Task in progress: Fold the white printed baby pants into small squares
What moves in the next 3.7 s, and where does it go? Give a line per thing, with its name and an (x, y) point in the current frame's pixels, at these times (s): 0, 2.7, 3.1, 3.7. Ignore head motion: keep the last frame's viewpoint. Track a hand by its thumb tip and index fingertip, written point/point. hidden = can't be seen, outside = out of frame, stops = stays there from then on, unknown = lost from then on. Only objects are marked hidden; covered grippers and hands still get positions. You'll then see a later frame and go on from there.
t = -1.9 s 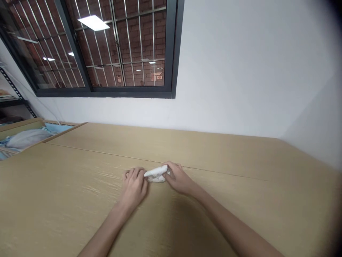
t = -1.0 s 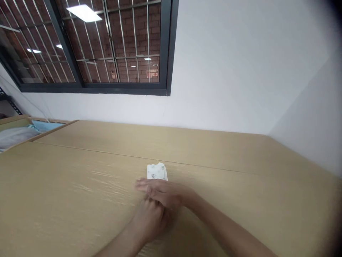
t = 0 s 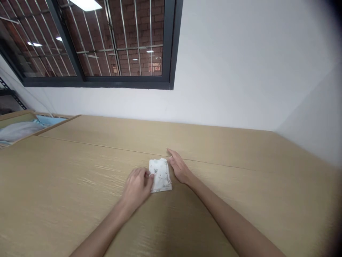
white printed baby pants: (160, 176) outside (138, 233) (157, 189)
right hand: (170, 158)/(166, 150) outside (182, 175)/(176, 171) (178, 154)/(174, 155)

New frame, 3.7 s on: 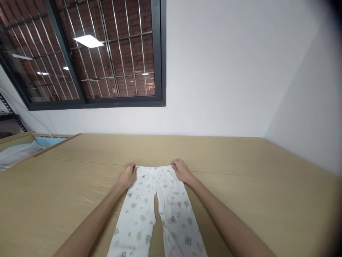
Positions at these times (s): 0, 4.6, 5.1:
white printed baby pants: (156, 203) (142, 216) (145, 219)
right hand: (174, 165)/(171, 167) outside/(142, 255) outside

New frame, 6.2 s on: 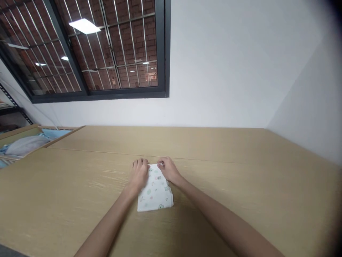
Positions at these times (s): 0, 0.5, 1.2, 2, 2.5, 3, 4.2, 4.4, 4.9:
white printed baby pants: (155, 188) (155, 183) (154, 190) (153, 182) (155, 172) (142, 166) (154, 171) (155, 168) (162, 176)
left hand: (147, 167)/(148, 165) (161, 229)/(158, 213) (160, 226)/(156, 204) (145, 197)/(146, 190) (142, 170)/(145, 163) (155, 176)/(156, 161) (148, 180)/(148, 165) (144, 174)/(148, 167) (156, 180)/(154, 171)
right hand: (160, 164)/(157, 163) (138, 225)/(127, 213) (146, 171)/(143, 159) (167, 191)/(166, 194) (161, 164)/(162, 164) (151, 169)/(148, 160) (165, 176)/(155, 167) (165, 167)/(157, 164) (165, 162)/(163, 156)

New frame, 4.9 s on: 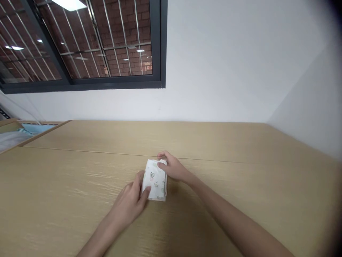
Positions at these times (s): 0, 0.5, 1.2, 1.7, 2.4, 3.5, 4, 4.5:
white printed baby pants: (156, 180) (154, 171) (152, 178) (154, 180) (155, 179) outside outside outside
left hand: (148, 187)/(147, 174) (162, 210)/(171, 194) (161, 209)/(164, 188) (145, 182)/(142, 186) (146, 182)/(145, 183) unknown
right hand: (159, 163)/(158, 156) (141, 196)/(127, 185) (157, 173)/(151, 162) (158, 170)/(156, 161) (159, 171)/(158, 169) outside unknown

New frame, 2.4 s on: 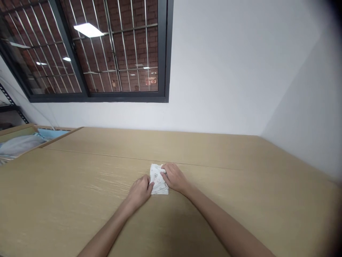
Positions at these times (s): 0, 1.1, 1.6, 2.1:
white printed baby pants: (159, 180) outside outside outside
right hand: (162, 172)/(162, 171) outside unknown

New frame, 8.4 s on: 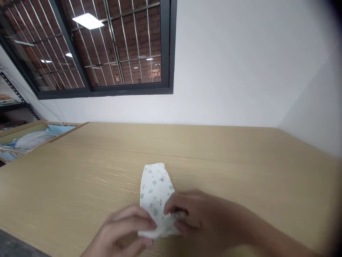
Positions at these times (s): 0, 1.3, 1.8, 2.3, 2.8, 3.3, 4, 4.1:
white printed baby pants: (157, 200) (155, 178) (157, 194) (156, 186) (154, 177) (157, 172) (154, 169) (155, 169)
right hand: (181, 220)/(168, 218) (143, 206)/(134, 192) (149, 180)/(142, 169) (165, 216)/(160, 196) (164, 171)/(164, 173) (163, 162)/(163, 160) (152, 177)/(150, 163) (153, 177)/(153, 162)

